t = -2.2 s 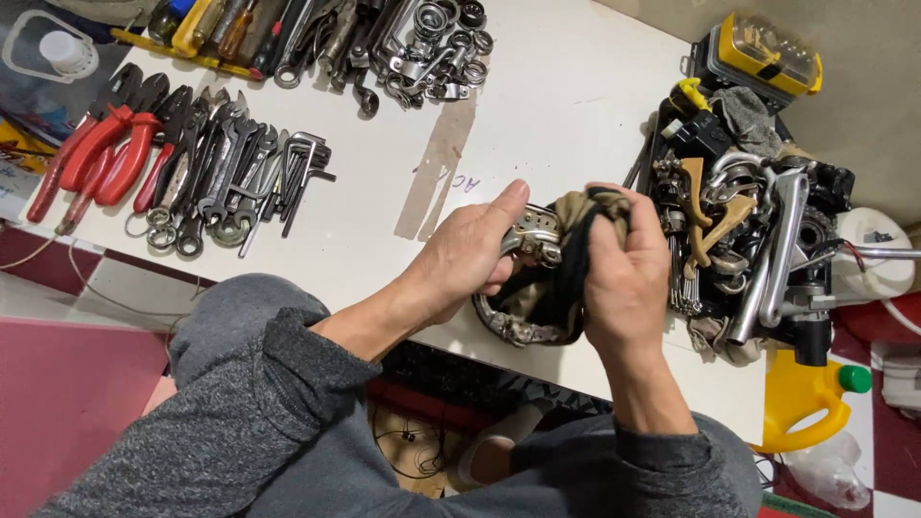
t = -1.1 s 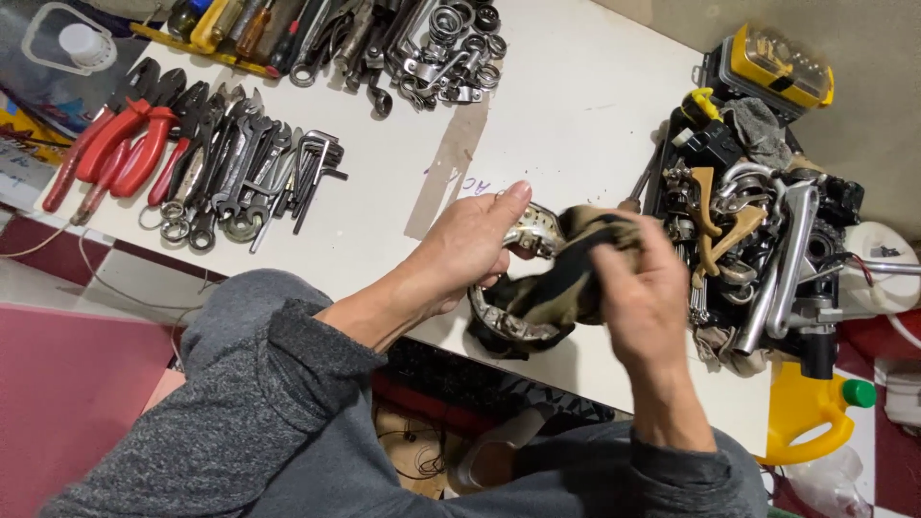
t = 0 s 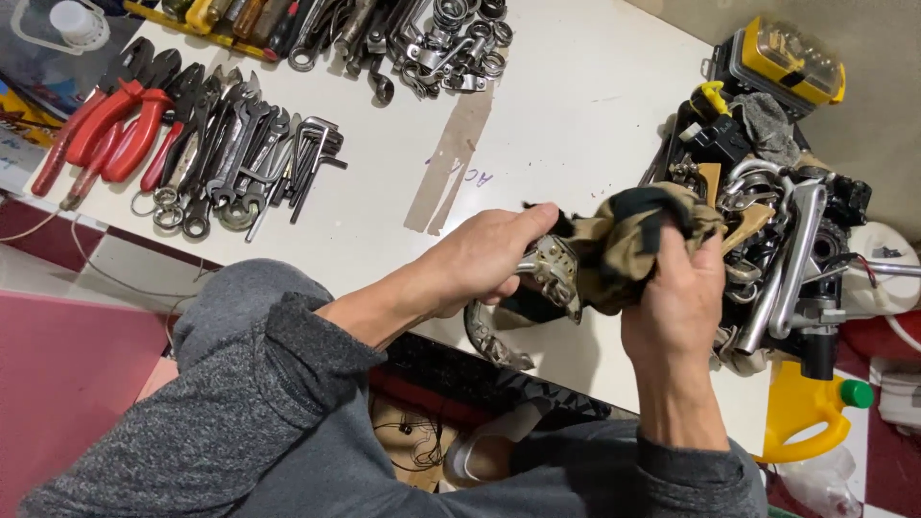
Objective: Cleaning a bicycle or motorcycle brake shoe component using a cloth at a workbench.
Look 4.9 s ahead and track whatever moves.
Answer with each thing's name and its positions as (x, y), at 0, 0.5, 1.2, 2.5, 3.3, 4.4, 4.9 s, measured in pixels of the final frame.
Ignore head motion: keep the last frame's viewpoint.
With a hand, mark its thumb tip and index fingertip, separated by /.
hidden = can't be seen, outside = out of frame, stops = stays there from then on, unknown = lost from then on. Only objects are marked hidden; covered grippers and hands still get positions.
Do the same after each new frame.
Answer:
curved silver metal brake part: (507, 299) (490, 323) (490, 325) (495, 321) (511, 282) (506, 274) (514, 279)
tan and black striped cloth: (627, 250) (572, 282) (567, 297) (561, 294) (593, 273) (591, 269) (561, 292)
left hand: (545, 209)/(537, 247) (555, 214)/(552, 260) (564, 224)/(548, 265) (552, 214)/(549, 253) (528, 189)/(531, 213) (520, 183)/(525, 220) (521, 185)/(528, 222)
right hand: (653, 217)/(661, 196) (562, 280)/(572, 242) (551, 282)/(555, 244) (554, 285)/(556, 243) (604, 242)/(609, 216) (605, 237)/(616, 211) (567, 294)/(577, 238)

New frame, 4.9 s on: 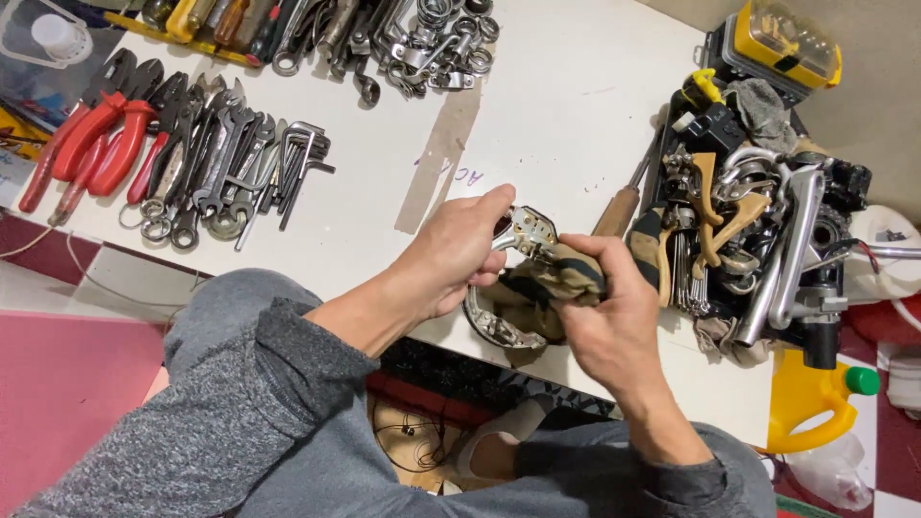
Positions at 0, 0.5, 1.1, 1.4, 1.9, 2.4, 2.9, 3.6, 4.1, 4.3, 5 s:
tan and black striped cloth: (553, 291) (571, 285) (566, 287) (565, 286) (566, 281) (569, 279) (567, 277) (578, 259) (572, 278) (582, 269) (570, 277)
left hand: (506, 183)/(517, 220) (507, 170)/(520, 212) (516, 179)/(530, 212) (519, 181)/(533, 218) (507, 184)/(519, 226) (505, 179)/(515, 231) (493, 172)/(504, 210) (499, 170)/(507, 211) (494, 172)/(500, 208) (498, 168)/(507, 210) (503, 178)/(518, 223)
right hand: (560, 292)/(567, 235) (570, 272)/(564, 230) (569, 270)/(576, 235) (573, 256)/(591, 234) (566, 259)/(583, 234) (565, 258)/(581, 233) (545, 271)/(563, 218) (584, 234)/(614, 200) (542, 276)/(565, 223) (578, 251)/(597, 212) (572, 260)/(581, 219)

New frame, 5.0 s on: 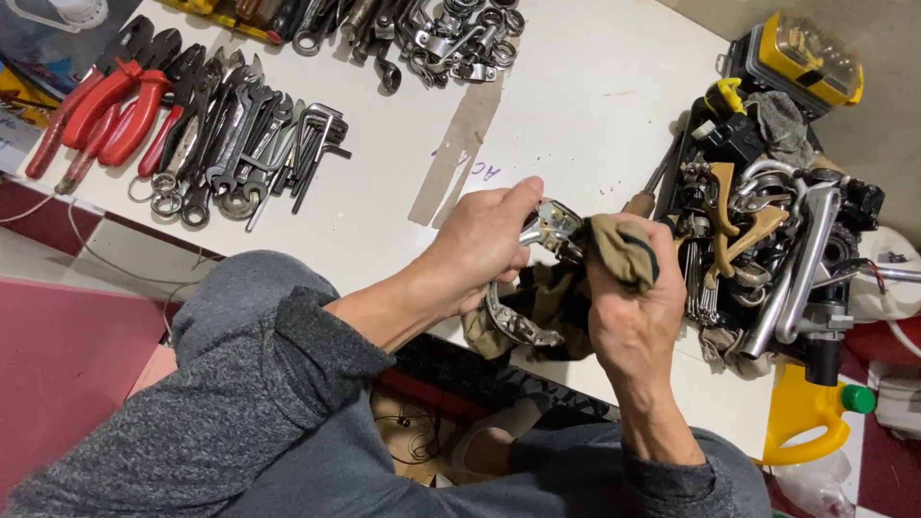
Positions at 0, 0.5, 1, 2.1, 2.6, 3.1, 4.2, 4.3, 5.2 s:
curved silver metal brake part: (525, 275) (525, 278) (519, 223) (569, 230) (575, 213) (558, 208) (569, 272) (574, 279) (567, 267)
tan and black striped cloth: (590, 281) (590, 280) (591, 293) (678, 265) (572, 271) (690, 257) (649, 273) (651, 265) (657, 283)
left hand: (532, 175)/(541, 222) (534, 182)/(542, 224) (488, 143)/(514, 164) (531, 174)/(544, 192) (547, 194)/(561, 216) (509, 163)/(524, 166) (554, 212)/(562, 240) (553, 216)/(560, 245) (544, 199)/(550, 238)
right hand: (592, 263)/(606, 223) (587, 245)/(604, 226) (625, 258)/(627, 237) (718, 235)/(736, 220) (553, 258)/(574, 234) (757, 230)/(752, 212) (634, 255)/(644, 225) (645, 247)/(659, 210) (664, 251)/(652, 223)

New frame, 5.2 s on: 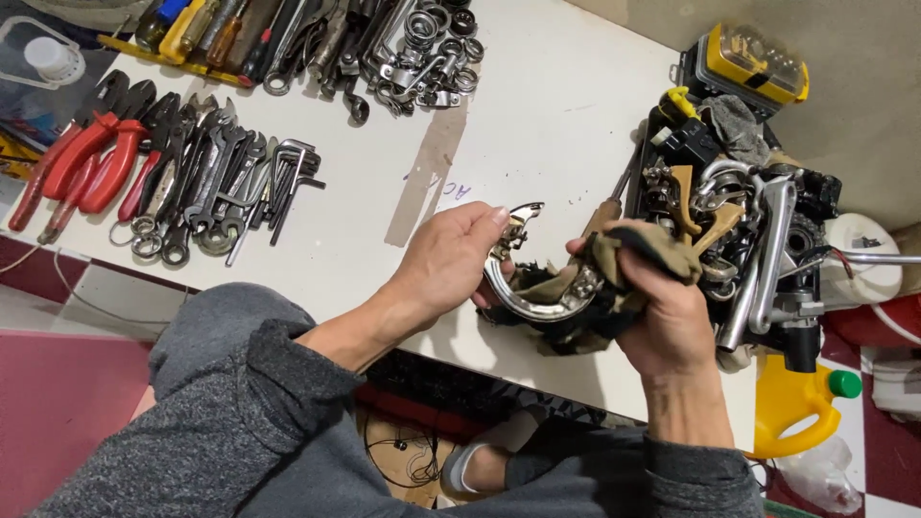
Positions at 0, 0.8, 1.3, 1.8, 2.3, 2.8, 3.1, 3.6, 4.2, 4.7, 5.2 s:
curved silver metal brake part: (532, 273) (524, 287) (537, 283) (531, 267) (530, 263) (529, 241) (535, 252) (524, 240) (520, 234) (534, 248) (522, 267)
tan and black striped cloth: (616, 282) (615, 306) (615, 284) (606, 295) (596, 298) (626, 288) (600, 289) (573, 292) (525, 306) (600, 294) (595, 283)
left hand: (504, 212)/(515, 247) (507, 218)/(511, 254) (506, 220)/(513, 257) (492, 207)/(506, 244) (487, 206)/(504, 242) (481, 196)/(495, 232) (489, 200)/(503, 239) (480, 193)/(493, 231) (480, 193)/(486, 229) (478, 193)/(499, 225) (483, 201)/(500, 234)
right hand: (618, 251)/(606, 226) (607, 289)/(588, 253) (612, 254)/(606, 241) (604, 283)/(601, 238) (607, 272)/(611, 238) (641, 250)/(652, 235) (589, 266)/(615, 239) (566, 275)/(581, 258) (522, 288)/(521, 286) (625, 258)/(623, 221) (607, 246)/(613, 225)

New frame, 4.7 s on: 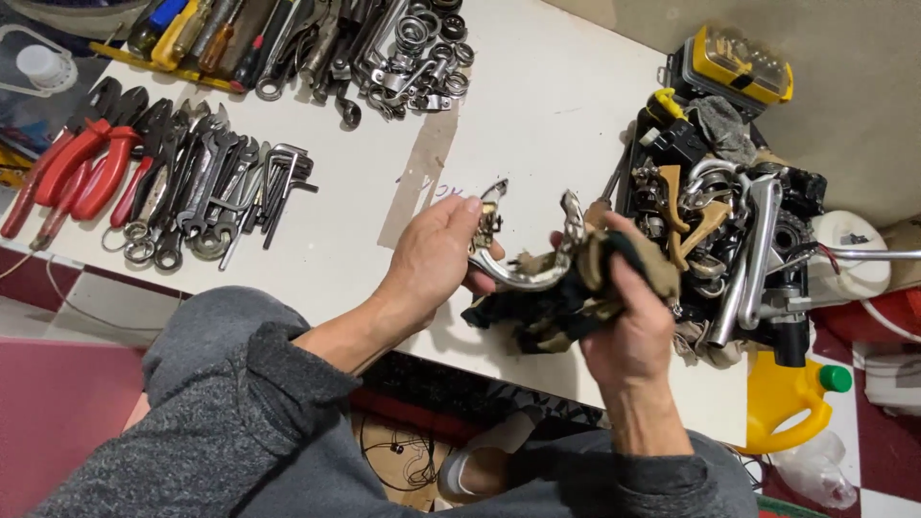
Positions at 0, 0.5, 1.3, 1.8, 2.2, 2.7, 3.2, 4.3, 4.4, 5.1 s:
curved silver metal brake part: (522, 248) (511, 266) (528, 290) (506, 245) (513, 251) (499, 262) (516, 280) (528, 265) (515, 249) (503, 229)
tan and black striped cloth: (587, 291) (582, 280) (592, 284) (510, 298) (532, 284) (518, 283) (533, 295) (551, 284) (560, 272) (540, 302)
left hand: (466, 194)/(487, 225) (471, 202)/(489, 235) (525, 242)/(508, 260) (487, 256)/(491, 277) (494, 249)/(502, 275) (490, 259)/(495, 287) (497, 267)/(497, 296) (509, 264)/(517, 279) (510, 252)/(521, 263) (476, 169)/(520, 241)
right hand: (610, 255)/(608, 219) (593, 244)/(599, 223) (583, 240)/(579, 237) (520, 356)/(534, 226) (514, 292)/(537, 218) (502, 251)/(511, 209) (551, 238)/(544, 200) (631, 215)/(580, 186) (637, 224)/(605, 201) (540, 303)/(539, 262)

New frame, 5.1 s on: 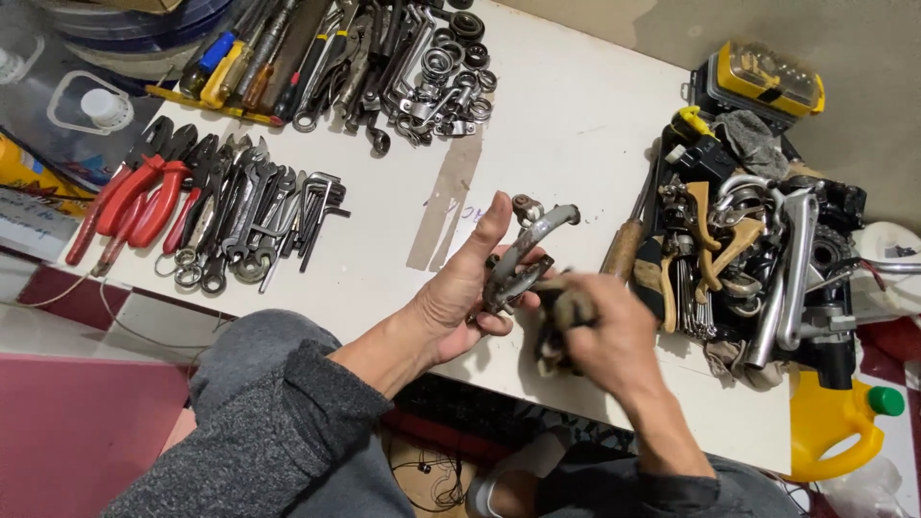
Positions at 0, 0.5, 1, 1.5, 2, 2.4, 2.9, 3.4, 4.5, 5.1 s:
curved silver metal brake part: (527, 253) (521, 280) (517, 303) (513, 323) (516, 312) (515, 305) (513, 296) (510, 284) (477, 259) (487, 252)
tan and black striped cloth: (564, 322) (539, 290) (555, 283) (546, 286) (542, 295) (525, 296) (525, 288) (638, 286) (540, 300) (678, 275)
left hand: (500, 198)/(543, 264) (524, 222)/(550, 236) (549, 291)/(547, 269) (540, 306)/(536, 248) (534, 270)/(545, 255) (522, 240)/(551, 260) (501, 193)/(528, 245) (537, 223)/(542, 260) (481, 186)/(498, 239) (465, 178)/(558, 224)
right hand: (564, 323)/(562, 283) (538, 295)/(545, 255) (573, 254)/(580, 228) (541, 277)/(552, 249) (553, 279)/(558, 249) (522, 310)/(519, 284) (573, 360)/(548, 289) (715, 262)/(688, 223) (559, 322)/(571, 320) (756, 252)/(737, 221)

